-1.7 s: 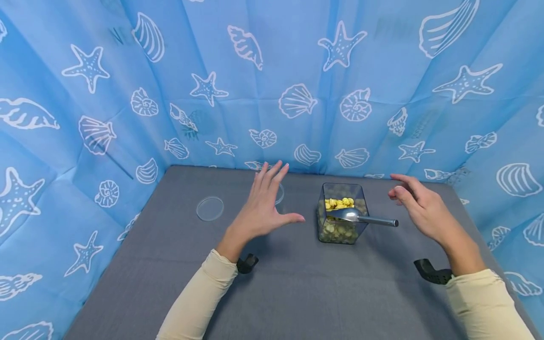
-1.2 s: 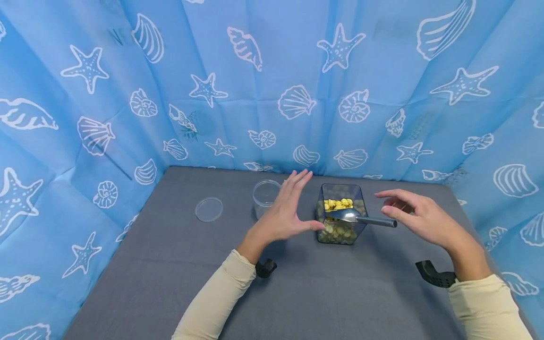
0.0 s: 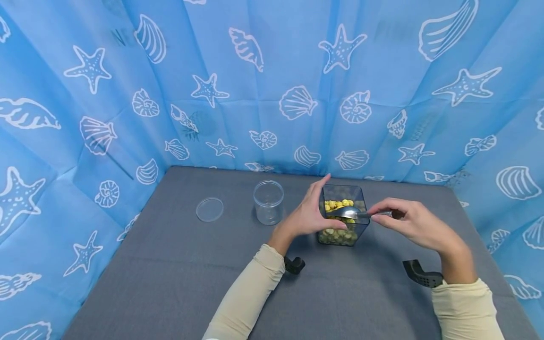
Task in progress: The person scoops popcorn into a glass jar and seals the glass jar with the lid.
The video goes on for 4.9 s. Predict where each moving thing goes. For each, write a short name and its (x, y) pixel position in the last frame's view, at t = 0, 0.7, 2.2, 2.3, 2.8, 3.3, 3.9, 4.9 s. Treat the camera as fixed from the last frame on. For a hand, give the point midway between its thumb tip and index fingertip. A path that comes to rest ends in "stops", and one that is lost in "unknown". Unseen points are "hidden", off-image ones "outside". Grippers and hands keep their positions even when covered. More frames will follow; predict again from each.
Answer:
metal scoop: (358, 213) (356, 204) (347, 197) (347, 197) (346, 196) (347, 198) (349, 201) (352, 202)
right hand: (376, 214) (378, 192) (358, 197) (359, 196) (359, 193) (365, 188) (368, 185) (376, 187)

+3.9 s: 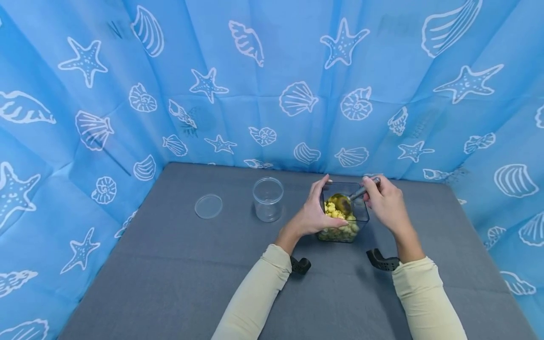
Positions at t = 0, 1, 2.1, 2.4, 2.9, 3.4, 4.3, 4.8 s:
metal scoop: (349, 198) (352, 199) (359, 199) (361, 196) (365, 195) (363, 199) (369, 197) (369, 197)
right hand: (368, 183) (376, 184) (391, 185) (396, 184) (404, 185) (399, 188) (403, 190) (404, 191)

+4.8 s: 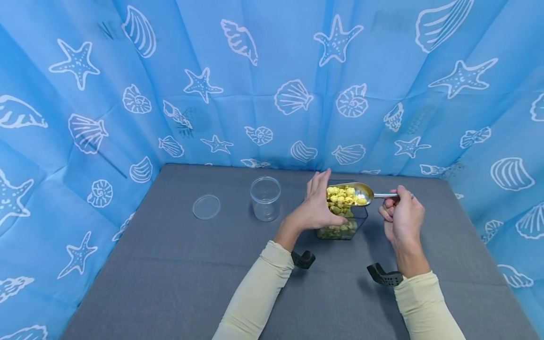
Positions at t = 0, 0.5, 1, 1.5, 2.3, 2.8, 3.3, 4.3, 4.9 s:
metal scoop: (366, 195) (371, 194) (370, 194) (371, 190) (355, 177) (330, 172) (312, 173) (304, 175) (300, 177)
scoopful of popcorn: (343, 195) (351, 194) (355, 194) (355, 190) (339, 178) (315, 175) (298, 175) (291, 179) (284, 182)
left hand: (344, 193) (343, 192) (342, 193) (341, 191) (314, 179) (292, 173) (277, 175) (279, 183) (278, 183)
right hand: (400, 188) (405, 190) (402, 189) (405, 186) (390, 171) (364, 165) (343, 165) (335, 165) (331, 164)

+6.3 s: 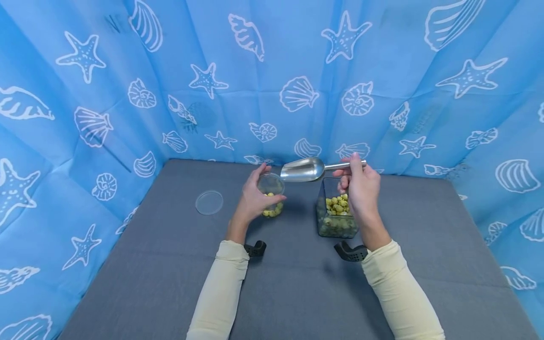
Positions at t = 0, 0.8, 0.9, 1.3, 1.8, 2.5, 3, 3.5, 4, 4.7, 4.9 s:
metal scoop: (317, 168) (355, 168) (359, 168) (368, 168) (367, 173) (353, 184) (349, 188) (346, 192) (349, 194) stops
left hand: (281, 179) (301, 171) (307, 173) (326, 182) (341, 189) (345, 192) stops
right hand: (352, 156) (390, 156) (395, 155) (404, 152) (394, 156) (360, 179) (354, 186) (351, 190) (360, 182) (367, 178) (368, 180)

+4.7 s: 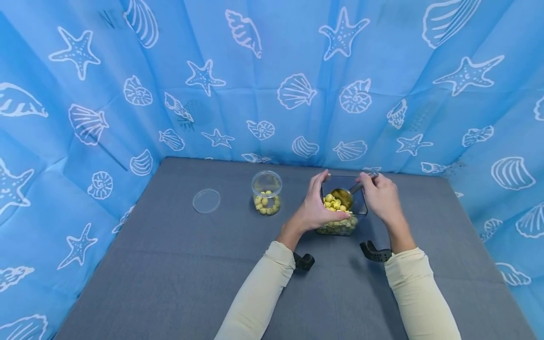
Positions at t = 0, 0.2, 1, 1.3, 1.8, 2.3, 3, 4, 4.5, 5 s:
metal scoop: (348, 194) (349, 194) (349, 192) (350, 192) (352, 189) (356, 189) (355, 185) (356, 180) (360, 178) (363, 178)
scoopful of popcorn: hidden hidden hidden (334, 201) (335, 196) (336, 196) (337, 196) (337, 193) (343, 189) (349, 185)
right hand: (364, 176) (366, 178) (366, 176) (367, 176) (376, 175) (379, 174) (376, 165) (376, 160) (381, 156) (383, 158)

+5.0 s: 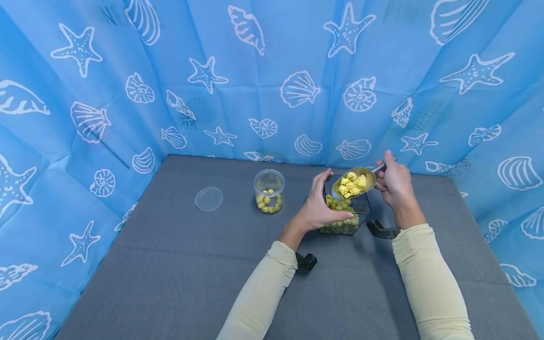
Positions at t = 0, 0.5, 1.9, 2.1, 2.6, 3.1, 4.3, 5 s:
metal scoop: (366, 178) (365, 175) (341, 163) (334, 163) (320, 164) (311, 167) (307, 170) (304, 170)
scoopful of popcorn: (352, 184) (351, 182) (325, 166) (317, 167) (303, 168) (297, 170) (294, 174) (271, 198)
left hand: (346, 189) (346, 189) (316, 170) (307, 168) (290, 165) (283, 170) (285, 178) (284, 178)
right hand: (387, 158) (389, 156) (375, 152) (368, 153) (352, 154) (342, 157) (336, 158) (332, 155)

